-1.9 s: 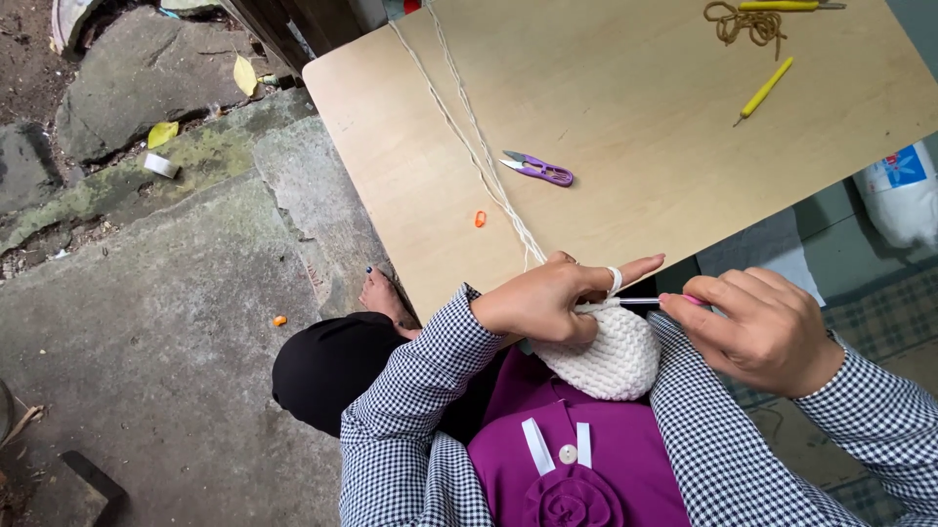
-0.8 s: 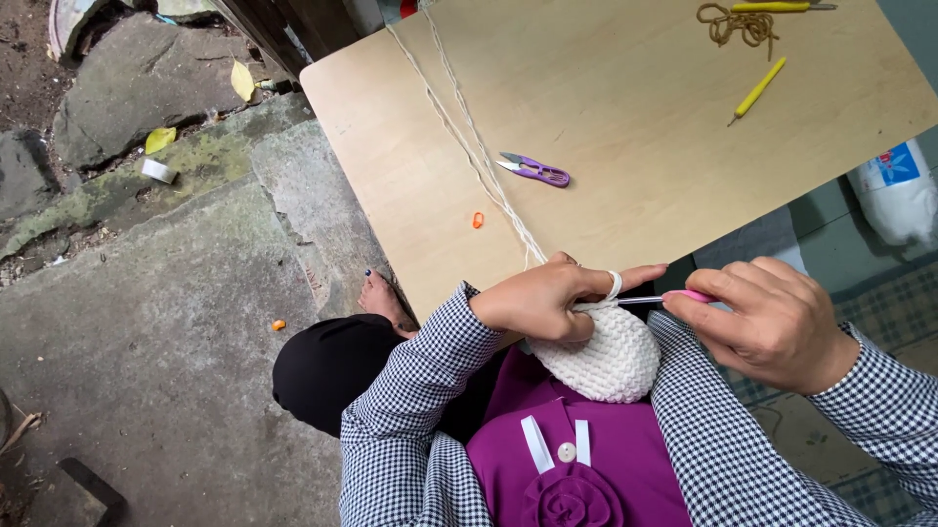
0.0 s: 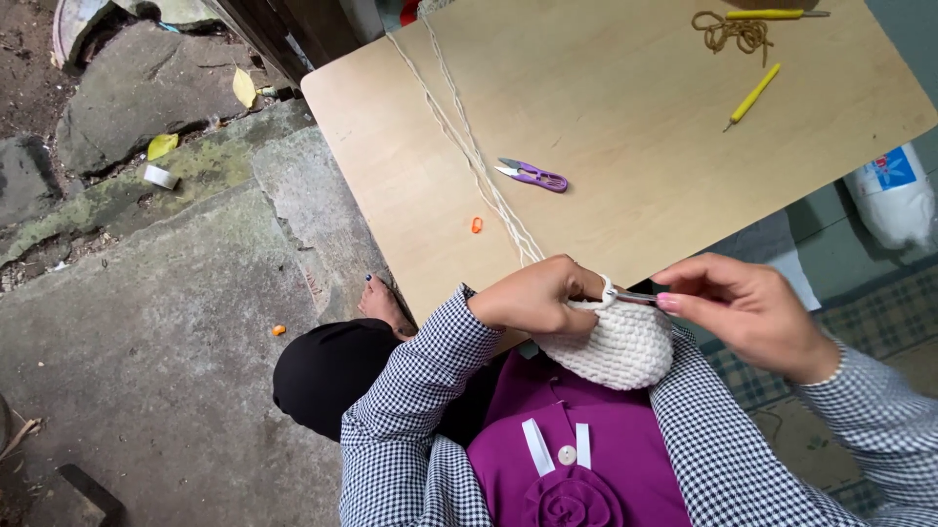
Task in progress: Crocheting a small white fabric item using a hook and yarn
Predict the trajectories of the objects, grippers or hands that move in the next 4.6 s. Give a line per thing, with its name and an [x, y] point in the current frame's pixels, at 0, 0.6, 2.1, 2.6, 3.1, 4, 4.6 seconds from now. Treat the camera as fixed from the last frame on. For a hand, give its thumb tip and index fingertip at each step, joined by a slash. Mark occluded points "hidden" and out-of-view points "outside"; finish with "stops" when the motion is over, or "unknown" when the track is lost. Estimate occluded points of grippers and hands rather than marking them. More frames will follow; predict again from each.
white crocheted piece: [619, 346] [612, 282] [590, 294] [611, 301] [615, 289] [597, 358] [605, 329]
pink-handled crochet hook: [648, 299] [633, 272] [632, 267] [630, 281] [609, 276] [654, 309] [614, 277]
white yarn strands: [498, 201] [482, 172] [471, 168] [481, 174] [481, 177] [495, 191] [488, 185]
left hand: [584, 321]/[601, 321] [592, 285]/[613, 258] [586, 283]/[583, 271] [604, 292]/[624, 265] [603, 292]/[619, 255] [573, 330]/[622, 315] [593, 313]/[600, 299]
right hand: [668, 308]/[652, 282] [655, 285]/[634, 265] [648, 278]/[637, 273] [636, 282]/[609, 268] [631, 288]/[620, 272] [679, 314]/[672, 300] [637, 289]/[613, 273]

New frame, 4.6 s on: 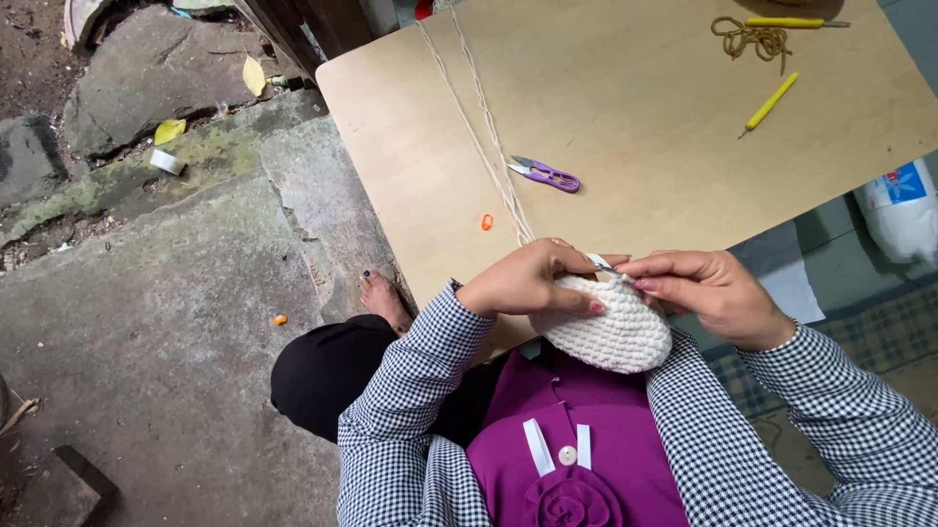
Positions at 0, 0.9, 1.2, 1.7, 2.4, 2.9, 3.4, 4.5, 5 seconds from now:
white crocheted piece: [613, 328] [593, 249] [612, 227] [605, 294] [638, 253] [616, 323] [607, 339] [612, 319] [609, 275]
pink-handled crochet hook: [623, 277] [660, 284] [604, 248] [662, 278] [640, 265] [642, 275] [651, 286] [621, 288] [665, 286]
left hand: [602, 311]/[609, 297] [593, 283]/[619, 244] [598, 263]/[596, 245] [606, 290]/[605, 277] [629, 288]/[627, 270] [610, 300]/[620, 280] [599, 319]/[621, 296] [595, 303]/[596, 293] [598, 290]/[622, 247]
right hand: [646, 289]/[622, 272] [665, 288]/[617, 270] [619, 261]/[619, 249] [678, 298]/[656, 283] [651, 286]/[641, 255] [652, 283]/[655, 270] [674, 292]/[669, 281] [664, 302]/[627, 285] [670, 288]/[627, 273]

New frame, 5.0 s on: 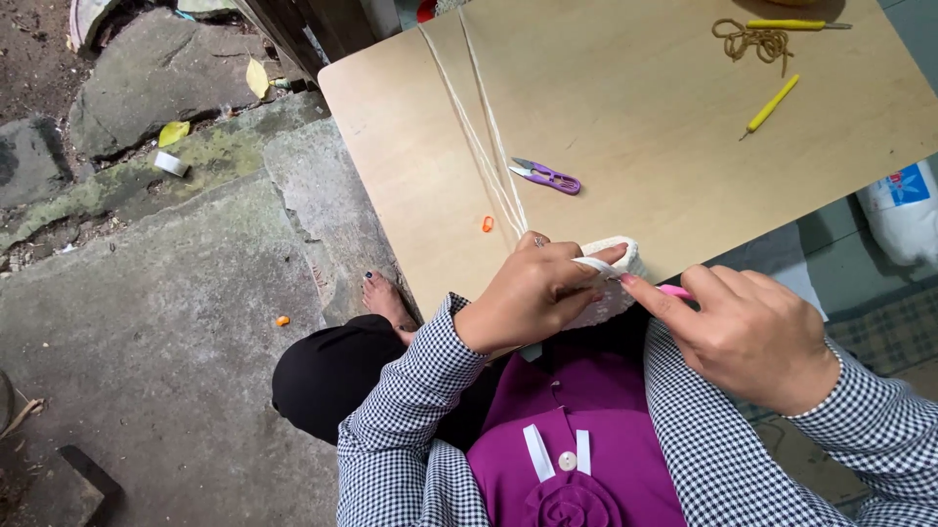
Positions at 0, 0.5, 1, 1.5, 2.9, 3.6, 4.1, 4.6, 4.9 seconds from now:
white crocheted piece: [610, 278] [608, 231] [610, 274] [616, 235] [598, 358] [616, 303] [610, 255] [611, 232] [610, 282]
pink-handled crochet hook: [665, 290] [619, 263] [657, 278] [633, 277] [660, 296] [622, 283] [663, 287] [609, 251] [649, 275]
white yarn strands: [500, 173] [499, 171] [488, 165] [509, 166] [514, 189] [505, 173] stops
left hand: [599, 293]/[623, 251] [614, 275]/[602, 260] [595, 282]/[596, 268] [615, 281]/[636, 236] [566, 323]/[599, 319] [602, 298]/[626, 253] [599, 289]/[625, 252] [613, 273]/[610, 249] [604, 289]/[598, 283]
right hand: [670, 292]/[627, 276] [631, 267]/[626, 253] [670, 299]/[655, 285] [647, 282]/[625, 265] [692, 303]/[677, 293] [666, 299]/[627, 280] [664, 294]/[624, 278] [623, 269]/[620, 261] [643, 282]/[617, 268]

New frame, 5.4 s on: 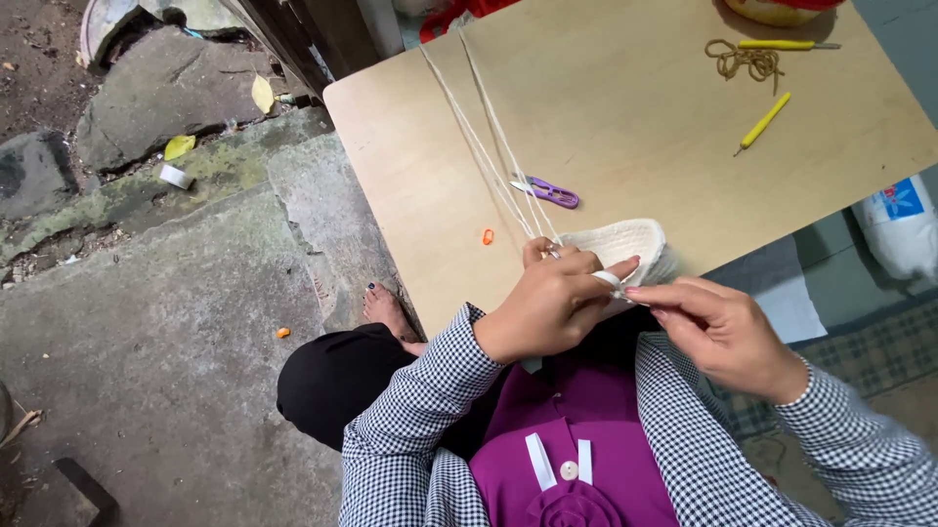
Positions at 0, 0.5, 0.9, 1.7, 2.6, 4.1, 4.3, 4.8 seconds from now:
white crocheted piece: [621, 255] [638, 257] [617, 336] [612, 355] [606, 367] [603, 373] [621, 353] [608, 250]
pink-handled crochet hook: [627, 297] [625, 279] [649, 290] [639, 308] [658, 316] [655, 318] [625, 308] [620, 289]
white yarn strands: [513, 183] [517, 182] [513, 195] [517, 202] [521, 207] [522, 205] [521, 200] [505, 179]
left hand: [620, 304]/[638, 269] [612, 290]/[618, 281] [601, 312]/[571, 308] [586, 329]/[563, 302] [582, 342]/[572, 320] [585, 338]/[592, 341] [602, 331]/[570, 322] [598, 287]/[612, 238]
right hand: [660, 313]/[631, 294] [635, 294]/[641, 289] [669, 301]/[663, 290] [668, 317]/[654, 302] [688, 321]/[670, 313] [684, 327]/[668, 312] [644, 316]/[617, 287] [650, 301]/[621, 281]

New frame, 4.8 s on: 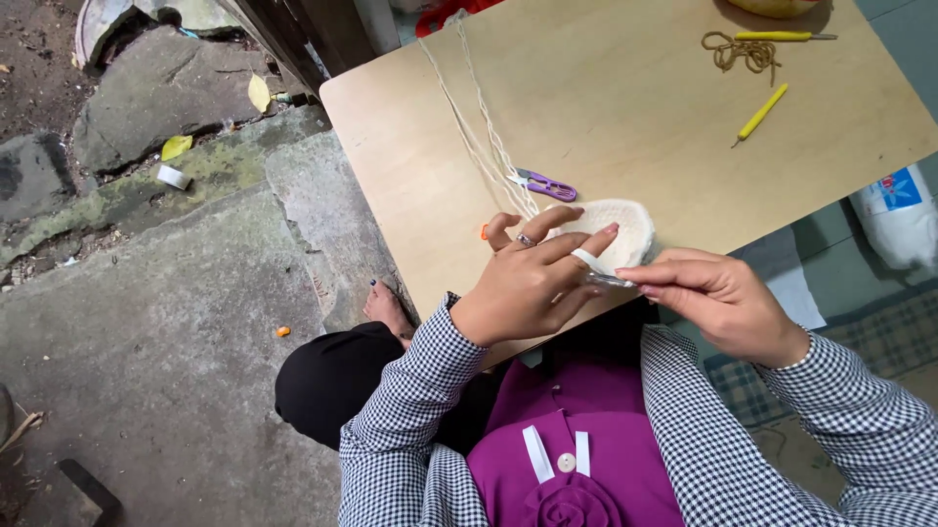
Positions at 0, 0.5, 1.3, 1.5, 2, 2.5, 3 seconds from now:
white crocheted piece: [607, 243] [608, 252] [586, 224] [592, 251] [606, 253] [610, 257] [609, 272]
pink-handled crochet hook: [620, 283] [655, 280] [617, 269] [608, 264] [639, 287] [638, 273] [624, 271]
left hand: [597, 281]/[611, 231] [591, 284]/[611, 239] [611, 274]/[614, 253] [599, 274]/[597, 243] [595, 290]/[597, 279] [629, 291]/[630, 231] [604, 289]/[612, 270]
right hand: [649, 294]/[620, 274] [663, 278]/[612, 272] [630, 274]/[622, 269] [615, 268]/[621, 259] [673, 295]/[653, 289] [647, 277]/[628, 255] [637, 284]/[642, 256]

